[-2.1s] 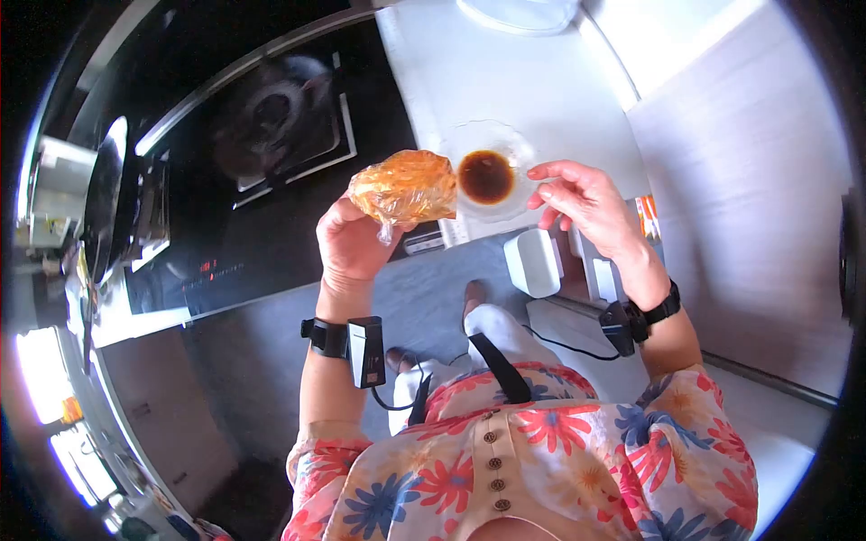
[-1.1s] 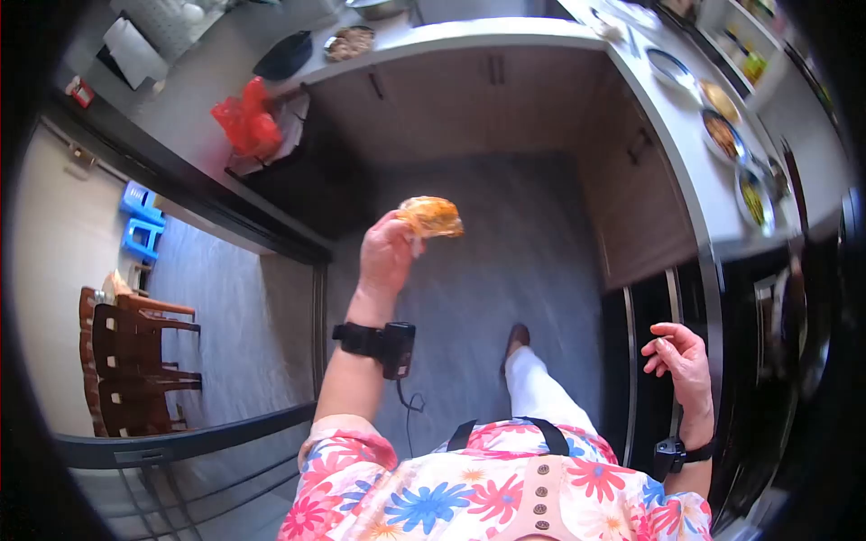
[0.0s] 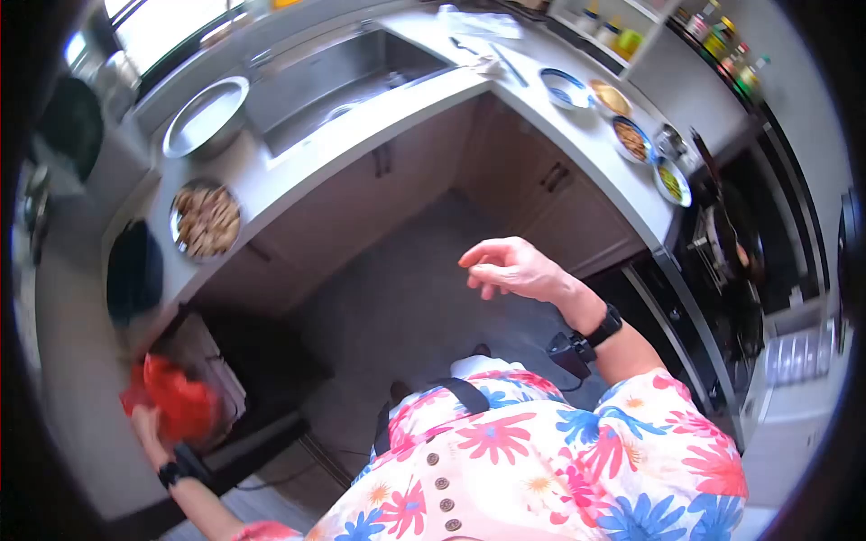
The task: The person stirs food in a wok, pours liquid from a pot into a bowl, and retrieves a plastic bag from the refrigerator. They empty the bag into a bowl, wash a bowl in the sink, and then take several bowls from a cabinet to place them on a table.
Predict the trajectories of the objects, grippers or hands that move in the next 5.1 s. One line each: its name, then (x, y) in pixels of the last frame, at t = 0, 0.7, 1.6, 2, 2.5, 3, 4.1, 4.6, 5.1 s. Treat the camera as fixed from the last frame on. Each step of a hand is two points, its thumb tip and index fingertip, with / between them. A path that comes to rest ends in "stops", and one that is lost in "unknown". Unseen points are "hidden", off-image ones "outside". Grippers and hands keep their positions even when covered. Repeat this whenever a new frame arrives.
metal spatula with wooden handle: (735, 239) (735, 239) (735, 239) (751, 233) (772, 276) (773, 253) (769, 266) (765, 248) (731, 222)
left hand: (154, 410)/(150, 414) (360, 230)/(356, 221) (531, 136)/(534, 132) (586, 169)/(587, 164) (614, 187)/(613, 182) (620, 190)/(620, 184) (607, 181)/(604, 176) (566, 97)/(560, 103) (553, 88)/(556, 93)
right hand: (476, 269)/(466, 266) (644, 248)/(640, 243) (733, 258)/(750, 256) (746, 241)/(752, 235) (785, 278)/(780, 281) (780, 255)/(779, 255) (783, 274)/(783, 273) (769, 256)/(772, 256) (728, 229)/(735, 216)

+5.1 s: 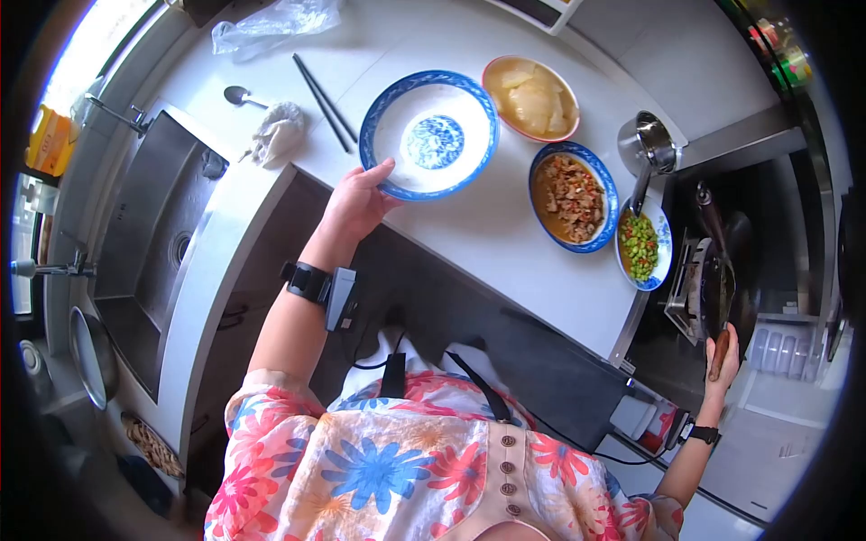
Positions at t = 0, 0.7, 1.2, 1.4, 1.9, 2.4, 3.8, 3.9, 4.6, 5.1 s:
empty blue-and-white bowl: (429, 135) (216, 236) (101, 308) (103, 307) (107, 293) (116, 283) stops
gray dish scrubber: (212, 165) (212, 165) (212, 165) (212, 165) (212, 165) (194, 197) (165, 271) (154, 291) (166, 239) (218, 160)
left hand: (389, 160)/(401, 162) (169, 256)/(200, 231) (92, 327)/(103, 311) (98, 329)/(107, 315) (105, 313)/(115, 306) (117, 296)/(122, 296) (114, 294)/(120, 288) (115, 291)/(119, 287) (125, 301)/(108, 280) (124, 304)/(127, 296)
right hand: (715, 341)/(732, 324) (685, 142)/(674, 93) (76, 202)/(60, 211) (69, 225)/(59, 240) (87, 222)/(76, 227) (180, 206)/(186, 197) (146, 280)/(148, 279) (134, 300)/(139, 299) (128, 254)/(139, 246) (76, 228)/(79, 221)

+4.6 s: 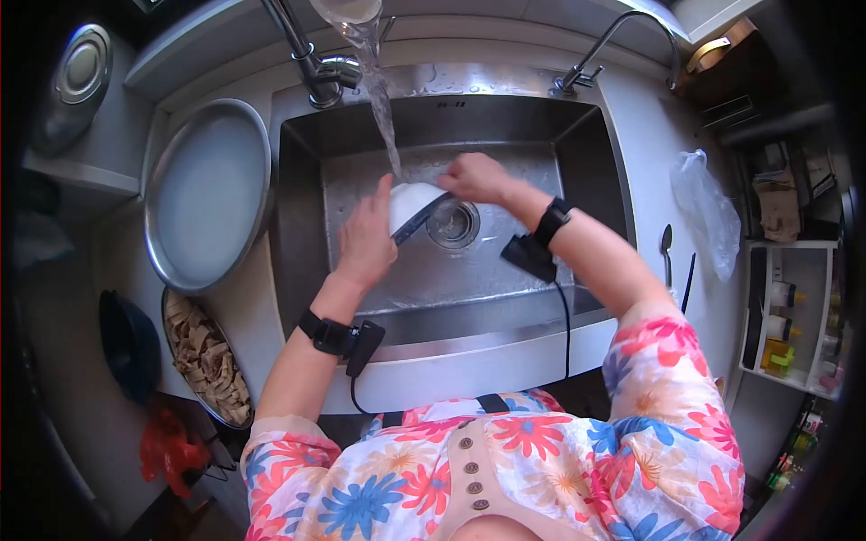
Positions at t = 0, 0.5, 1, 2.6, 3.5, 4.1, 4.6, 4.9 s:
empty blue-and-white bowl: (417, 210) (399, 204) (422, 224) (612, 385) (577, 330) (618, 401) (631, 450) (632, 441)
white dishcloth: (660, 314) (660, 314) (660, 314) (650, 389) (594, 268) (683, 377) stops
gray dish scrubber: (449, 187) (550, 190) stops
left hand: (381, 231)/(383, 177) (367, 223)/(368, 206) (382, 244)/(409, 196) (582, 403)/(595, 389) (544, 316)/(612, 290) (605, 406)/(624, 382) (624, 454)/(640, 435) (625, 446)/(638, 427)
right hand: (437, 182)/(451, 186) (418, 50)/(414, 40) (479, 191)/(458, 132) (655, 396)/(665, 383) (637, 317)/(626, 301) (670, 447)/(671, 440) (659, 483)/(656, 476) (656, 480)/(657, 472)

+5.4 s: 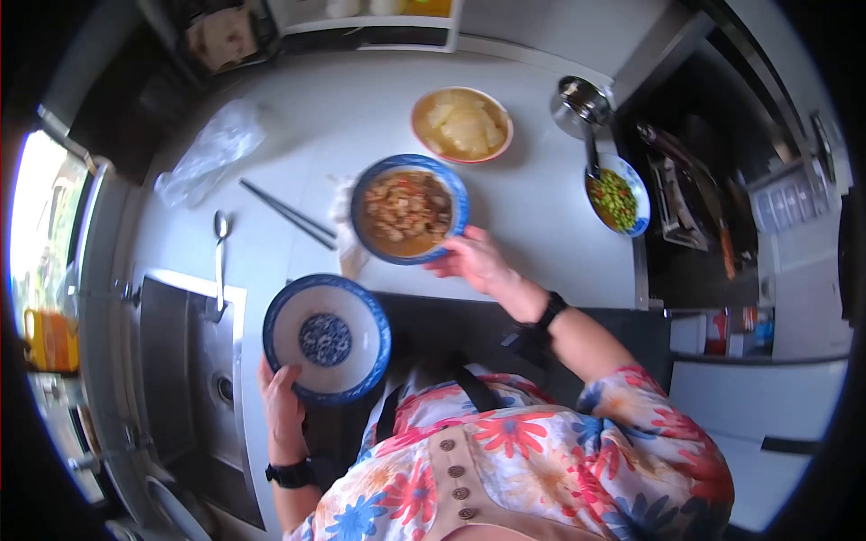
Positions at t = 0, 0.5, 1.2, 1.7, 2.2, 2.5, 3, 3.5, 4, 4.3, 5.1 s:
metal spatula with wooden handle: (723, 230) (723, 230) (723, 230) (723, 230) (723, 230) (724, 211) (777, 198) (764, 178) (754, 160) (757, 164) (766, 176)
empty blue-and-white bowl: (326, 339) (334, 324) (440, 331) (445, 339) (552, 292) (618, 257) (621, 236) (632, 208) stops
blue-rimmed bowl of meat: (409, 208) (361, 168) stops
bowl of green beans: (617, 196) (617, 196) (604, 196) (554, 165) stops
left hand: (296, 370)/(286, 340) (299, 350)/(292, 326) (400, 354)/(399, 323) (410, 366)/(407, 330) (528, 298)/(527, 275) (609, 263)/(604, 249) (611, 239)/(604, 235) (625, 212)/(613, 212) (622, 233)/(598, 230) (617, 241)/(597, 235) (613, 285)/(597, 275)
right hand: (444, 239)/(442, 231) (426, 198)/(422, 199) (625, 227)/(620, 220) (582, 194)/(577, 189) (705, 271)/(710, 256) (731, 234)/(734, 224) (799, 189)/(795, 192) (786, 181)/(782, 179) (783, 159)/(777, 156) (780, 156)/(776, 154) (807, 187)/(800, 181)

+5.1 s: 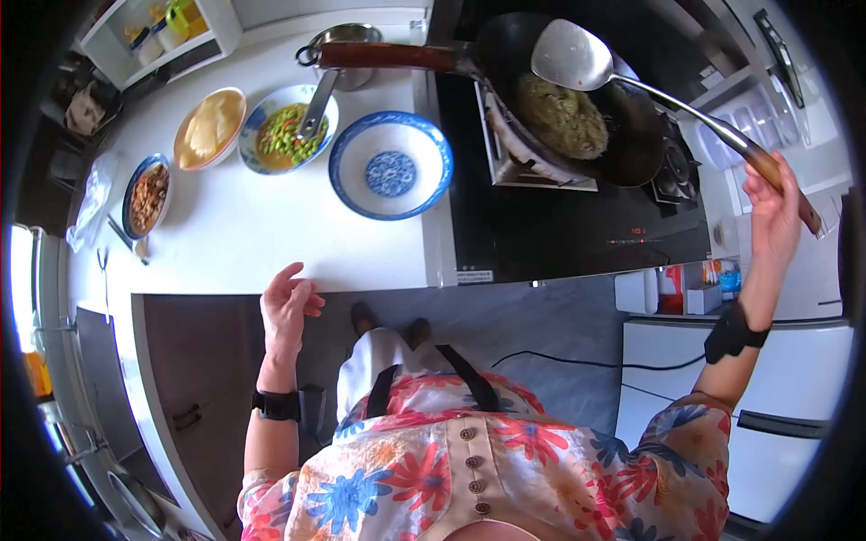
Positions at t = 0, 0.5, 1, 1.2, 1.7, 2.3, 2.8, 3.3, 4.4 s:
metal spatula with wooden handle: (697, 115) (355, 210) (227, 205) (227, 203) (226, 221) stops
brown cabinet door: hidden hidden (231, 280) (231, 280) (221, 297) (187, 349) (183, 360) stops
white bowls with red flowers: hidden hidden hidden hidden hidden (220, 214) (220, 214) (219, 214) (210, 273)
left hand: (306, 280)/(304, 263) (258, 330)/(262, 315) (226, 338)/(230, 325) (245, 301)/(243, 278) (254, 341)/(246, 327) (200, 378)/(195, 377) (223, 389)/(216, 384) (236, 383)/(230, 376) (212, 330)/(217, 321)
right hand: (781, 166)/(768, 147) (354, 252)/(346, 225) (217, 228)/(215, 212) (217, 222)/(213, 205) (228, 338)/(226, 330) (239, 222)/(241, 223) (245, 227)/(243, 221) (236, 204)/(241, 213) (226, 271)/(229, 270)

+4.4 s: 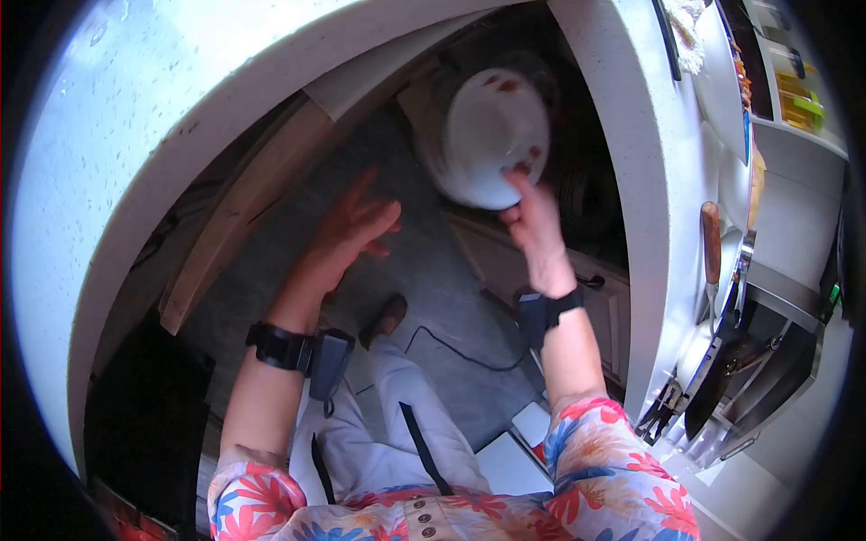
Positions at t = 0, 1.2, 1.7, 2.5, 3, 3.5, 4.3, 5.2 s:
white bowls with red flowers: (495, 138) (371, 281) (378, 394) outside hidden hidden outside outside
white bowls with red flowers: hidden (532, 104) (421, 390) outside hidden hidden outside outside
left hand: (389, 212)/(381, 188) (340, 299)/(333, 266) (368, 404)/(354, 359) outside unknown
right hand: (508, 173)/(506, 175) (546, 149)/(541, 140) (492, 380)/(501, 384) outside/(324, 527) unknown

